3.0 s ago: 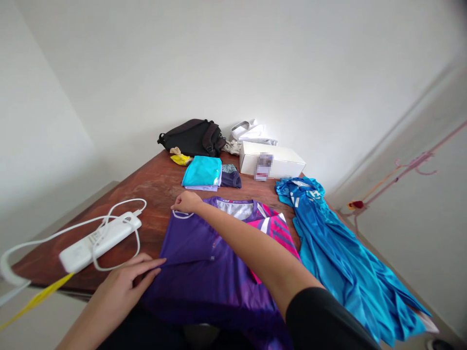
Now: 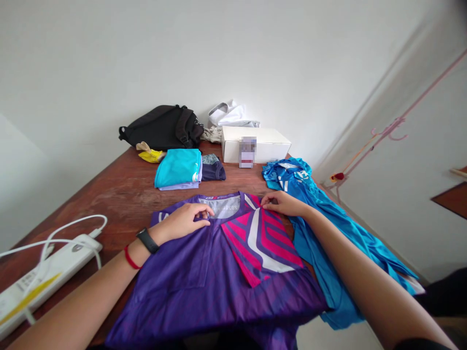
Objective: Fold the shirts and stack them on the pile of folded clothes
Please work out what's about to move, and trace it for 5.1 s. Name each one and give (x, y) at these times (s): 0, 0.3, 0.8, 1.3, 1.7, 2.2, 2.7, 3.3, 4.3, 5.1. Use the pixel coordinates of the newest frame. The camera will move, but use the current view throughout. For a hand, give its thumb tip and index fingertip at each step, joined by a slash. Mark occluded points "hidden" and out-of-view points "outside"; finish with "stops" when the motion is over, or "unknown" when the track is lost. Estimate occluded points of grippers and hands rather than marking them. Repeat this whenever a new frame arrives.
left hand: (210, 222)/(213, 217) (210, 222)/(214, 219) (214, 222)/(219, 220) (214, 223)/(211, 200) (212, 227)/(202, 195) (183, 204)/(178, 199) (169, 215)/(161, 214) (168, 213)/(158, 211) (204, 215)/(203, 196) (214, 240)/(219, 209)
right hand: (262, 207)/(261, 209) (259, 210)/(259, 210) (258, 208)/(260, 210) (258, 208)/(260, 210) (259, 208)/(261, 209) (264, 197)/(266, 198) (264, 201)/(266, 203) (265, 201)/(271, 203) (252, 206)/(249, 191) (238, 242)/(229, 210)

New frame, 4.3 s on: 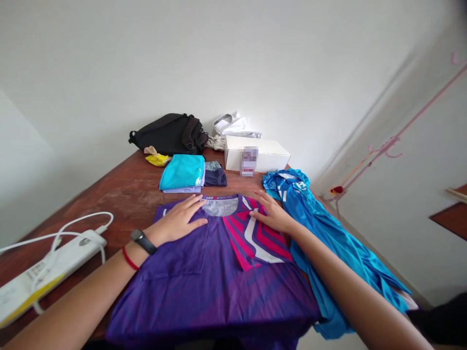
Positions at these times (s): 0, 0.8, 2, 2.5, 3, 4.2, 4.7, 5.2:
left hand: (206, 219)/(206, 201) (214, 243)/(220, 214) (212, 227)/(218, 216) (212, 233)/(217, 213) (207, 226)/(211, 204) (212, 230)/(217, 210) (207, 214)/(213, 216) (207, 215)/(209, 218)
right hand: (251, 213)/(249, 198) (237, 246)/(229, 215) unknown

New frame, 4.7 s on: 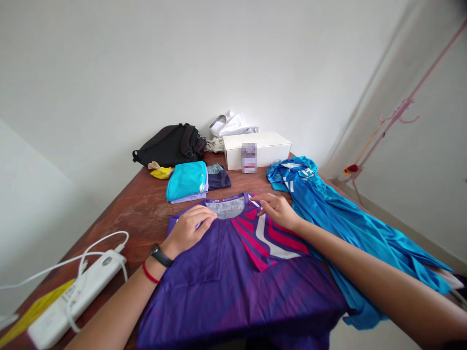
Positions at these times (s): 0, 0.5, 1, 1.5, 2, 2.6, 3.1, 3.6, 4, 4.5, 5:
left hand: (213, 219)/(219, 219) (214, 219)/(217, 222) (212, 218)/(216, 221) (213, 220)/(217, 221) (213, 220)/(217, 222) (195, 206)/(198, 204) (177, 214)/(176, 215) (176, 219)/(174, 219) (177, 220)/(176, 220) (180, 216)/(170, 223) (178, 218)/(169, 220)
right hand: (260, 201)/(255, 215) (264, 204)/(252, 205) (260, 199)/(256, 207) (269, 207)/(259, 206) (274, 214)/(263, 215) (272, 213)/(265, 216) (271, 214)/(262, 216) (272, 216)/(261, 217) stops

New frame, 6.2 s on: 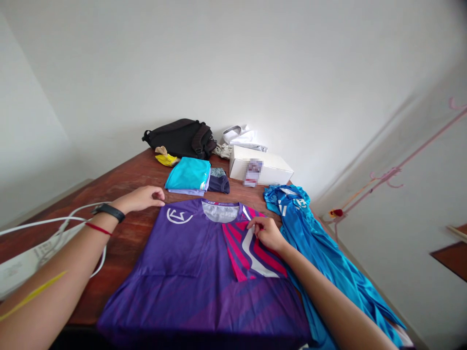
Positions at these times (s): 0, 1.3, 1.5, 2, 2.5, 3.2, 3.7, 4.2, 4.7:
left hand: (165, 203)/(163, 201) (173, 200)/(170, 197) (180, 217)/(182, 205) (176, 253)/(187, 224) (218, 234)/(219, 211) (221, 244)/(222, 219) unknown
right hand: (260, 234)/(246, 230) (260, 234)/(245, 229) (259, 232)/(245, 230) (258, 230)/(245, 228) (254, 229)/(243, 229) (233, 256)/(226, 226) unknown

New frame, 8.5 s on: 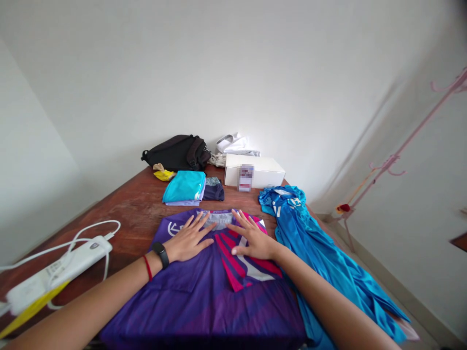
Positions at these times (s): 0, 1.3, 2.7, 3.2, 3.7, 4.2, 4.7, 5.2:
purple jersey with pink and white sleeve: (211, 279) (210, 293) (200, 306) (198, 307) (199, 306) (195, 310) (194, 307) (195, 307)
left hand: (211, 241)/(217, 223) (236, 307)/(238, 270) (234, 301)/(226, 316) (215, 313)/(206, 332) (215, 309)/(208, 320) (216, 300)/(212, 304) (222, 302)/(218, 309) (223, 329)/(221, 294)
right hand: (231, 256)/(226, 225) outside outside/(215, 342) (225, 316)/(229, 312) (223, 304)/(234, 300) (232, 299)/(227, 275) (217, 324)/(214, 307) (227, 297)/(222, 298)

